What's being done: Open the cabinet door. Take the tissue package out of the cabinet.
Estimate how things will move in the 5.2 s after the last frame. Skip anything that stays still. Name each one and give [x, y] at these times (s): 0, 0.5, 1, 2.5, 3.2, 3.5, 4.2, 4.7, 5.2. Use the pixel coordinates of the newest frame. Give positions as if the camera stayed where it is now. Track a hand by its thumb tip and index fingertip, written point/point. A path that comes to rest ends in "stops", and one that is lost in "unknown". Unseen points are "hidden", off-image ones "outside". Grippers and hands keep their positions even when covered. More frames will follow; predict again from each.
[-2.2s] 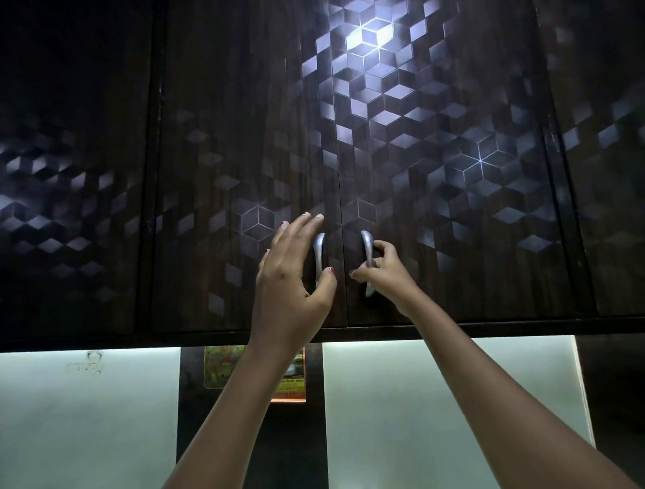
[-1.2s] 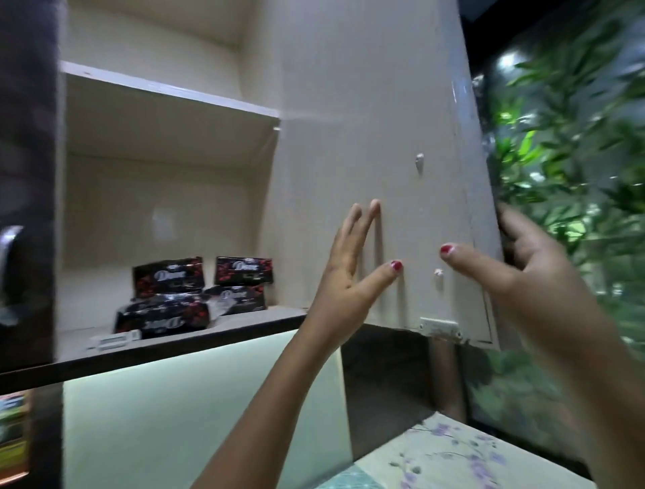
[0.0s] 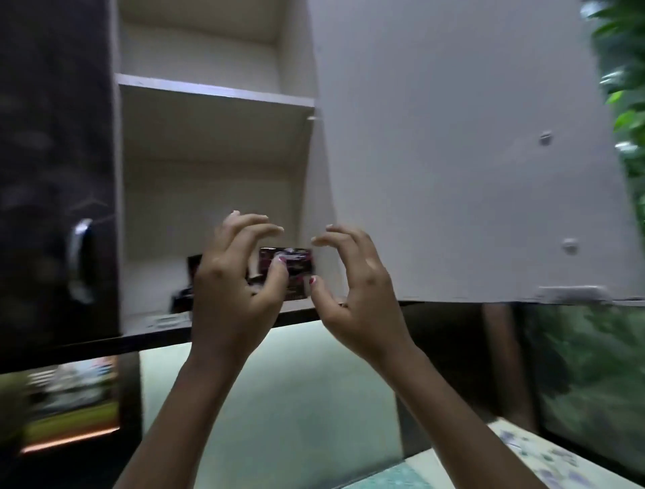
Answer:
dark patterned cabinet door: [56, 171] outside outside outside outside outside hidden hidden hidden
clear and black Dove tissue package: [183, 301] [183, 301] [183, 301] [183, 301] [201, 300] [159, 261] outside outside outside
stack of white tissues: hidden hidden hidden hidden hidden [129, 259] outside outside outside
left hand: [264, 259]/[268, 232] [3, 304]/[12, 242] outside outside [20, 333]/[21, 285] [42, 359]/[29, 329] outside outside outside
right hand: [303, 279]/[299, 245] [87, 262]/[107, 259] outside outside [204, 289]/[246, 276] [182, 273]/[221, 253] outside outside outside

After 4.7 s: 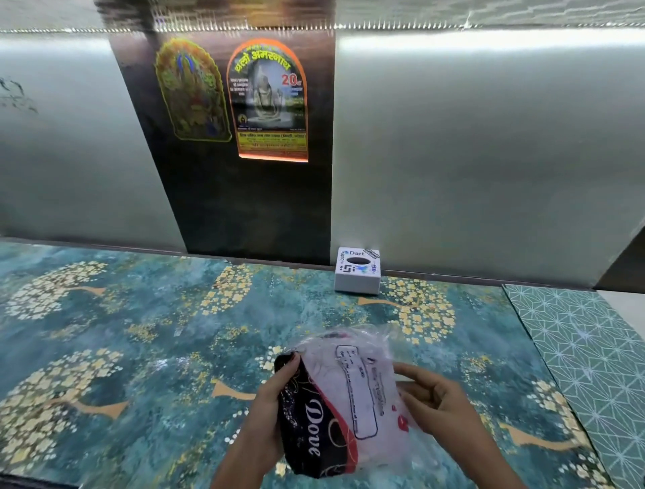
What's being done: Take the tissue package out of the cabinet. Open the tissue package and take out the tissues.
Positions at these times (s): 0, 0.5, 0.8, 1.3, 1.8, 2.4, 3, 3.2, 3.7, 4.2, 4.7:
clear and black Dove tissue package: [341, 405] [347, 366] [331, 325] [327, 346] [315, 307] stops
stack of white tissues: [351, 401] [355, 377] [351, 350] [378, 342] [358, 357] stops
white Dart tissue box with oval slot: [358, 270] [358, 270] [358, 270] [358, 270] [358, 270] [339, 256] [339, 296] [342, 311] [339, 315] [349, 295] [415, 309]
square gray tissue box base lid: hidden hidden hidden hidden hidden hidden hidden hidden [319, 346] [300, 339] [264, 331]
left hand: [308, 362]/[331, 377] [320, 345]/[334, 359] [309, 326]/[320, 342] [329, 339]/[330, 351] [295, 333]/[295, 331] [308, 284]/[308, 285] [335, 317]/[350, 317] [337, 329]/[349, 325] [332, 350]/[337, 330] [310, 351]/[320, 336] [246, 316]/[263, 322]
right hand: [395, 397]/[384, 374] [373, 356]/[360, 357] [367, 338]/[359, 343] [395, 333]/[390, 335] [362, 296]/[366, 265] [338, 297]/[350, 270] [351, 353]/[363, 298] [341, 358]/[355, 309] [346, 356]/[350, 303] [364, 366]/[345, 323] [453, 333]/[420, 321]

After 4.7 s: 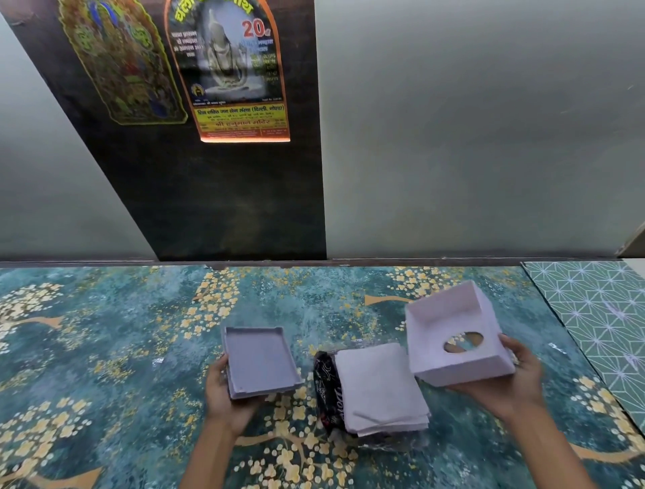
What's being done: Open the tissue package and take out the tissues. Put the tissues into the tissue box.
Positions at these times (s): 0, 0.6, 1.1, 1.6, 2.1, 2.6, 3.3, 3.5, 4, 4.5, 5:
stack of white tissues: [381, 388] [382, 386] [380, 392] [388, 360] [488, 344] [495, 335] [494, 343] [491, 343] [454, 366] stops
white Dart tissue box with oval slot: [457, 336] [488, 358] [488, 358] [488, 358] [488, 358] [488, 358] [488, 358] [488, 358] [452, 363] [416, 369] [418, 398]
square gray tissue box base lid: [260, 361] [263, 370] [263, 370] [263, 370] [263, 370] [263, 370] [263, 370] [263, 370] [263, 370] [248, 377] [391, 335]
left hand: [235, 349]/[257, 349] [371, 386]/[350, 370] [367, 376]/[361, 376] [362, 349]/[365, 339] [454, 319]/[451, 331] [452, 351]/[459, 334] [453, 365]/[435, 361] [442, 368]/[429, 363] [341, 334]/[338, 317] [213, 385]/[208, 381] [379, 335]/[389, 334]
right hand: [489, 342]/[446, 328] [433, 382]/[427, 359] [392, 404]/[407, 368] [415, 356]/[411, 335] [491, 367]/[500, 351] [484, 359]/[496, 326] [466, 371]/[462, 351] [466, 374]/[463, 357] [476, 349]/[475, 333] [442, 340]/[449, 319] [397, 351]/[399, 304]

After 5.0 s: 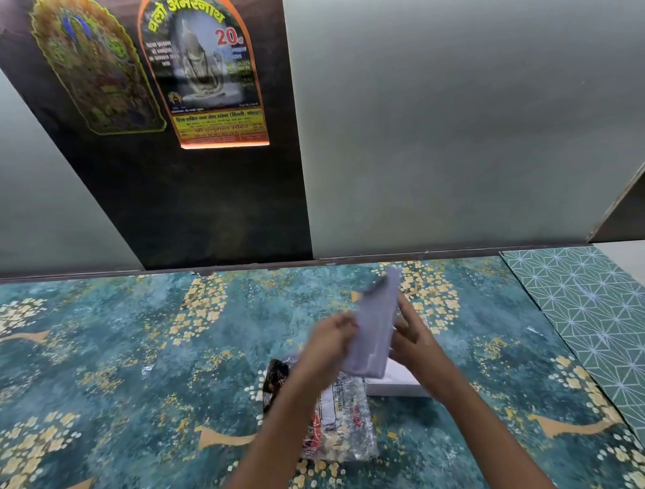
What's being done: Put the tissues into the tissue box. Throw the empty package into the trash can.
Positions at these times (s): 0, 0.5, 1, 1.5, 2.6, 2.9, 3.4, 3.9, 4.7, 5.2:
white Dart tissue box with oval slot: [400, 381] [400, 381] [400, 381] [402, 386] [335, 299] [335, 265] [332, 264] [335, 265] stops
square gray tissue box base lid: [373, 325] [412, 346] [397, 350] [400, 351] hidden hidden hidden hidden hidden hidden
left hand: [362, 326]/[372, 325] [357, 327]/[371, 337] [372, 353]/[363, 332] [373, 354]/[364, 336] [331, 332]/[326, 320] [301, 303]/[294, 287] [316, 308]/[313, 291] [309, 312]/[304, 294] [331, 286]/[328, 265] [306, 378]/[285, 332]
right hand: [377, 338]/[380, 295] [426, 316]/[425, 310] [415, 326]/[431, 312] [417, 325]/[413, 330] [344, 297]/[347, 295] [340, 262]/[356, 255] [334, 314]/[327, 293] [336, 299]/[330, 279] [337, 287]/[359, 257] [339, 363]/[355, 316]

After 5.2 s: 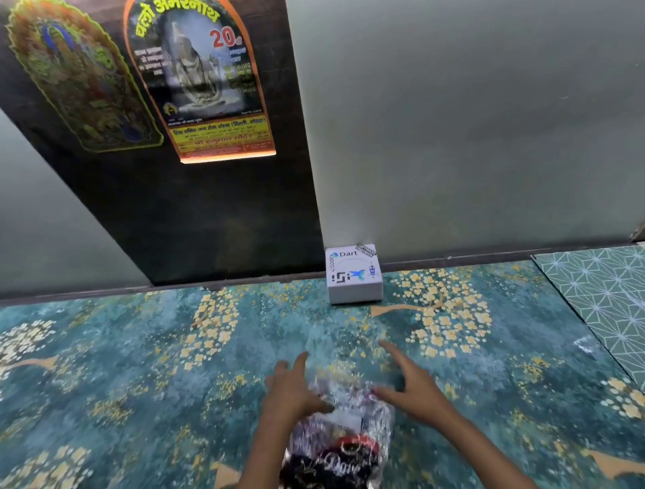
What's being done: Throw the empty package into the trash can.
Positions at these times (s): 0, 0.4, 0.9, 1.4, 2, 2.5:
clear and black Dove tissue package: [338, 439] [357, 485] outside outside hidden hidden
left hand: [327, 409]/[301, 355] [346, 449]/[347, 444] outside outside unknown
right hand: [363, 396]/[377, 339] outside/[355, 399] outside unknown

